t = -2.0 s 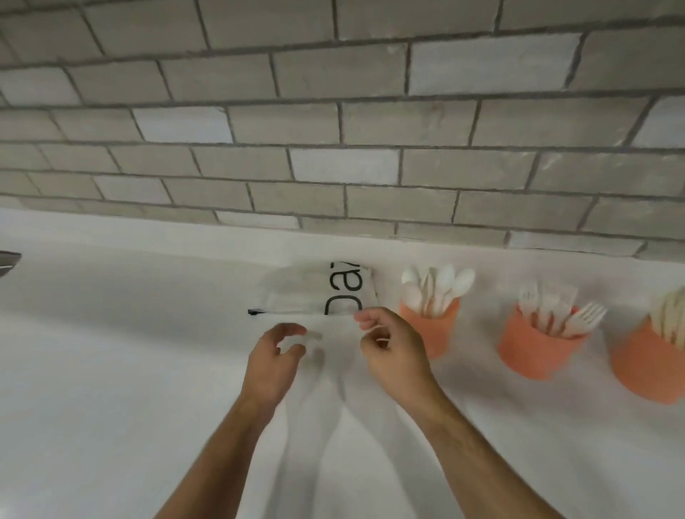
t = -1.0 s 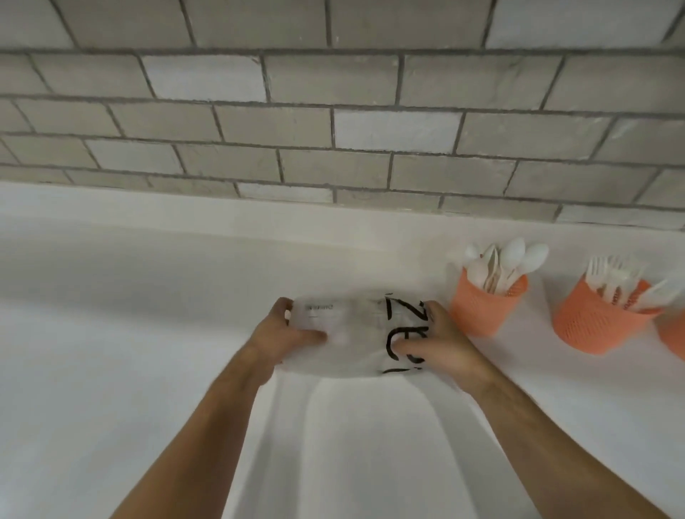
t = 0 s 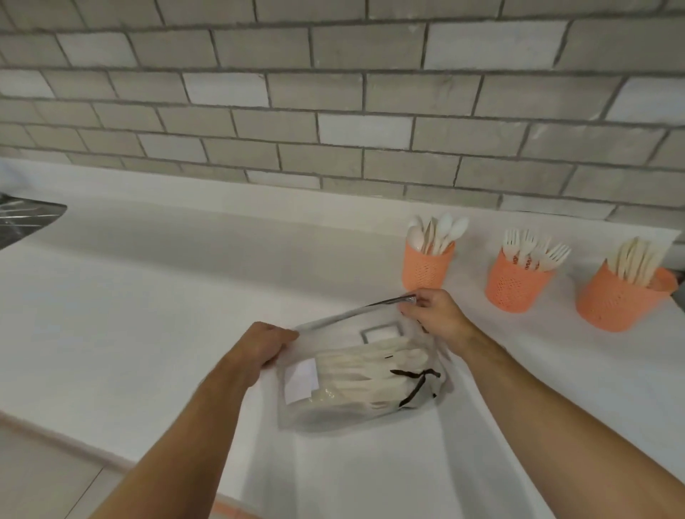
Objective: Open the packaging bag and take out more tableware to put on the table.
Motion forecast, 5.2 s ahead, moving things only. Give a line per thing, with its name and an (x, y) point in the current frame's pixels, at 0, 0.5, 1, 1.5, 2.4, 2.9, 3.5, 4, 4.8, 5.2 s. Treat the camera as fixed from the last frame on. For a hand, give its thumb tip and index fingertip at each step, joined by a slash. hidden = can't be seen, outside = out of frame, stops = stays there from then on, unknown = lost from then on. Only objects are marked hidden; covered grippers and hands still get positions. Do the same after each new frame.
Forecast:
translucent zip bag: (359, 367) (331, 297) (301, 272) (283, 289) (308, 284) (321, 306) (358, 260) (331, 311) (354, 364) (348, 368)
left hand: (295, 337)/(291, 343) (239, 233)/(226, 211) (197, 194)/(186, 175) (222, 194)/(202, 176) (243, 165)/(257, 188) (355, 243)/(346, 236) (291, 169)/(291, 151) (283, 254)/(309, 258) (299, 327)/(329, 330) (300, 340)/(327, 308)
right hand: (398, 307)/(398, 303) (422, 209)/(418, 202) (378, 144)/(373, 141) (207, 201)/(210, 195) (393, 147)/(392, 149) (331, 215)/(339, 234) (408, 168)/(388, 166) (405, 249)/(385, 252) (412, 353)/(387, 277) (410, 352)/(381, 312)

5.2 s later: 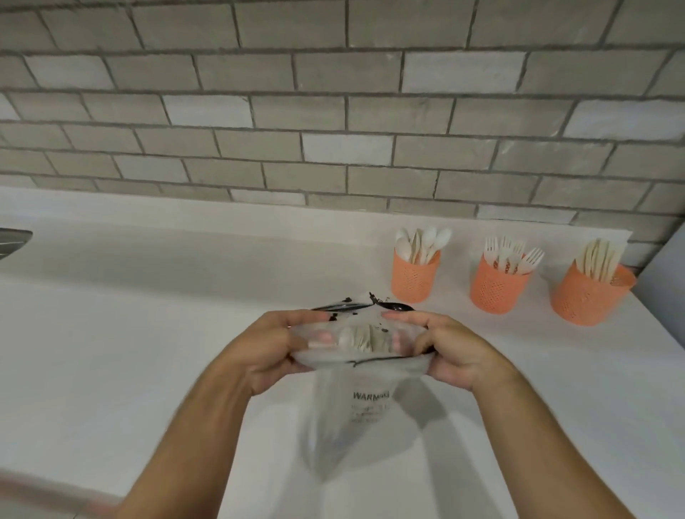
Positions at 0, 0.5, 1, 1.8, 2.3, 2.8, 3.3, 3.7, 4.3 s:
translucent zip bag: (355, 380) (363, 403) (361, 385) (356, 394) (359, 393) (365, 396) (383, 370) (381, 365) (394, 392)
left hand: (306, 356)/(329, 322) (304, 375)/(332, 374) (295, 359)/(311, 343) (310, 399)/(332, 384) (348, 400)/(312, 349) (345, 401)/(334, 382) (352, 383)/(353, 339) (347, 357)/(355, 349) (342, 388)/(356, 323)
right hand: (411, 359)/(380, 322) (377, 341)/(362, 336) (416, 335)/(382, 351) (382, 329)/(373, 322) (389, 399)/(366, 342) (395, 357)/(390, 355) (408, 320)/(391, 308) (406, 362)/(397, 342) (399, 396)/(409, 376)

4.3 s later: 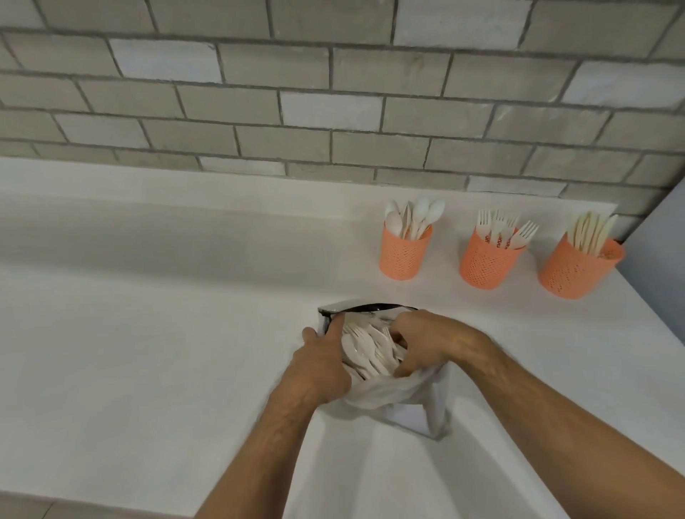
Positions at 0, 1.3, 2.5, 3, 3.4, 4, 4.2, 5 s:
translucent zip bag: (387, 375) (359, 377) (361, 360) (358, 357) (347, 373) (365, 374) (361, 381) (360, 370)
small bunch of white cutlery: (372, 348) (347, 339) (525, 374) (525, 374) (525, 374) (525, 374) (525, 374) hidden
bunch of white spoons and forks: hidden hidden hidden (331, 352) (325, 350) (350, 353) (350, 351) (529, 363)
left hand: (334, 373)/(346, 304) (318, 370)/(324, 310) (317, 364)/(316, 305) (331, 383)/(324, 307) (314, 376)/(301, 303) (322, 365)/(328, 306) (322, 364)/(323, 313) (310, 368)/(316, 304)
right hand: (393, 379)/(402, 357) (369, 370)/(375, 367) (532, 330)/(544, 318) (341, 380)/(348, 366) (347, 380)/(349, 364) (373, 398)/(360, 384) (374, 392)/(366, 377) (484, 359)/(496, 352)

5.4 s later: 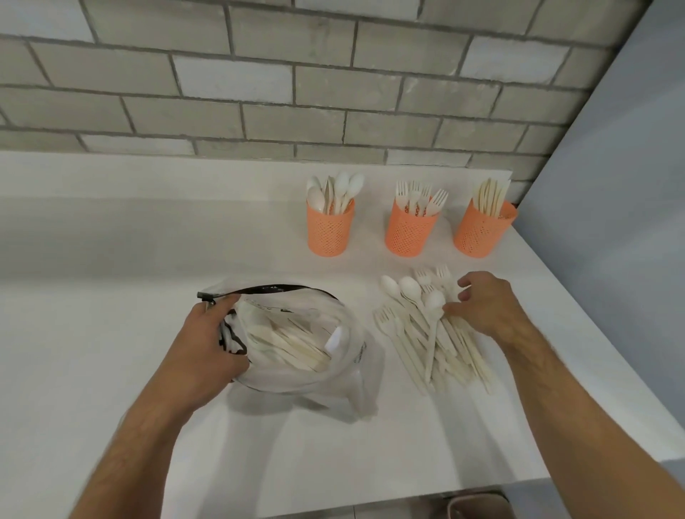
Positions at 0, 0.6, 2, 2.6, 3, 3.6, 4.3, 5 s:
translucent zip bag: (298, 349) (295, 357) (303, 365) (298, 365) (292, 357) (305, 353) (288, 361) (293, 380)
bunch of white plastic cutlery: hidden (272, 347) (270, 342) (312, 280) (464, 289) (479, 324) stops
bunch of white plastic cutlery: hidden hidden hidden (289, 357) (289, 357) (289, 357) (278, 370) (280, 360)
left hand: (245, 359)/(249, 289) (259, 383)/(266, 295) (245, 364)/(245, 328) (232, 367)/(254, 302) (230, 362)/(250, 293) (249, 364)/(266, 291) (244, 388)/(258, 294) (242, 399)/(250, 310)
right hand: (443, 308)/(460, 286) (289, 364)/(297, 362) (300, 373)/(298, 363) (302, 315)/(296, 309) (447, 293)/(449, 299) (487, 285)/(477, 279) (308, 381)/(301, 370) (285, 395)/(281, 378)

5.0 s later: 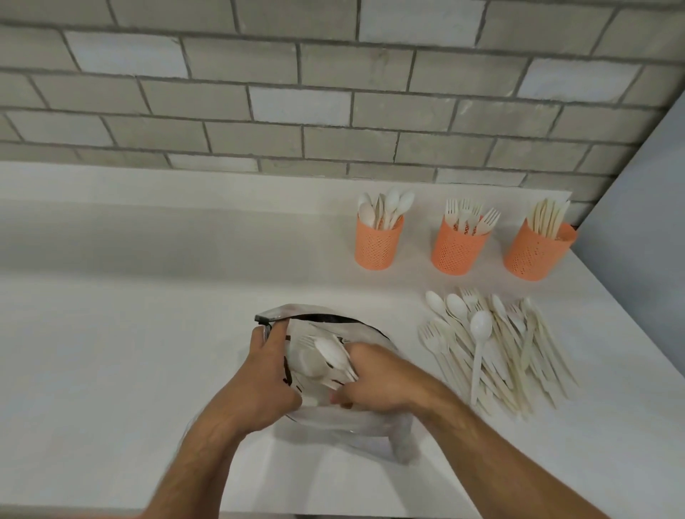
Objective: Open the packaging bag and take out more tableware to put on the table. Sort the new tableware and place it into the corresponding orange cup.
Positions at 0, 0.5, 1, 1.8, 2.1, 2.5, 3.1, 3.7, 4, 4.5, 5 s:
translucent zip bag: (342, 383) (345, 385) (330, 364) (281, 301) (267, 298) (255, 305) (268, 316) (250, 315) stops
bunch of white plastic cutlery: (330, 364) (406, 309) (473, 341) (452, 340) hidden hidden hidden hidden hidden hidden hidden
handful of mixed white cutlery: hidden hidden hidden hidden hidden hidden hidden hidden (545, 338) (540, 340) (565, 316)
left hand: (294, 396)/(305, 314) (297, 389)/(308, 313) (281, 373)/(287, 297) (239, 302)/(208, 249) (216, 298)/(196, 301) (191, 283)/(191, 317) (256, 308)/(248, 281) (373, 339)/(374, 322) (389, 348)/(372, 329) (392, 346)/(375, 327) (389, 326)/(395, 310)
right hand: (332, 398)/(329, 381) (381, 295)/(372, 282) (450, 318)/(453, 312) (333, 297)/(327, 275) (293, 276)/(296, 255) (272, 286)/(277, 282) (286, 296)/(283, 275) (483, 284)/(467, 285) (532, 337)/(552, 344) (521, 342)/(544, 336) (553, 311)/(555, 307)

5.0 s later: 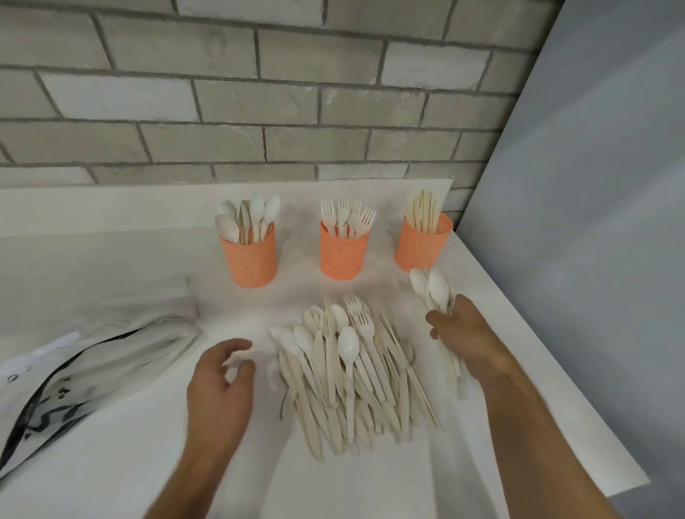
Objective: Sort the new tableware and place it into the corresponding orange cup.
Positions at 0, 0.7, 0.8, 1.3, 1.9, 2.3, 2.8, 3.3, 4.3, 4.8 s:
handful of mixed white cutlery: (441, 316) (359, 281) (360, 279) (336, 277) (315, 265) (310, 260) (340, 264) (358, 263) (348, 260) (347, 260)
white plastic fork: hidden hidden hidden (363, 287) (372, 208) (349, 219) hidden hidden hidden hidden
pair of cream plastic knives: hidden hidden hidden hidden (343, 256) (341, 248) (367, 255) (398, 250) (441, 201) (438, 197)
left hand: (250, 365)/(257, 344) (373, 268)/(384, 261) (371, 265)/(382, 257) (354, 265)/(366, 261) (344, 274)/(346, 265) (340, 270)/(342, 262) (362, 264)/(370, 249) (383, 267)/(390, 253) (366, 269)/(370, 260) (365, 260)/(377, 266)
right hand: (428, 313)/(433, 307) (363, 302)/(341, 255) (366, 278)/(350, 259) (356, 269)/(353, 264) (370, 199)/(373, 192) (355, 185)/(365, 169) (355, 264)/(355, 268) (385, 244)/(383, 256) (438, 192)/(441, 192) (349, 240)/(364, 257)

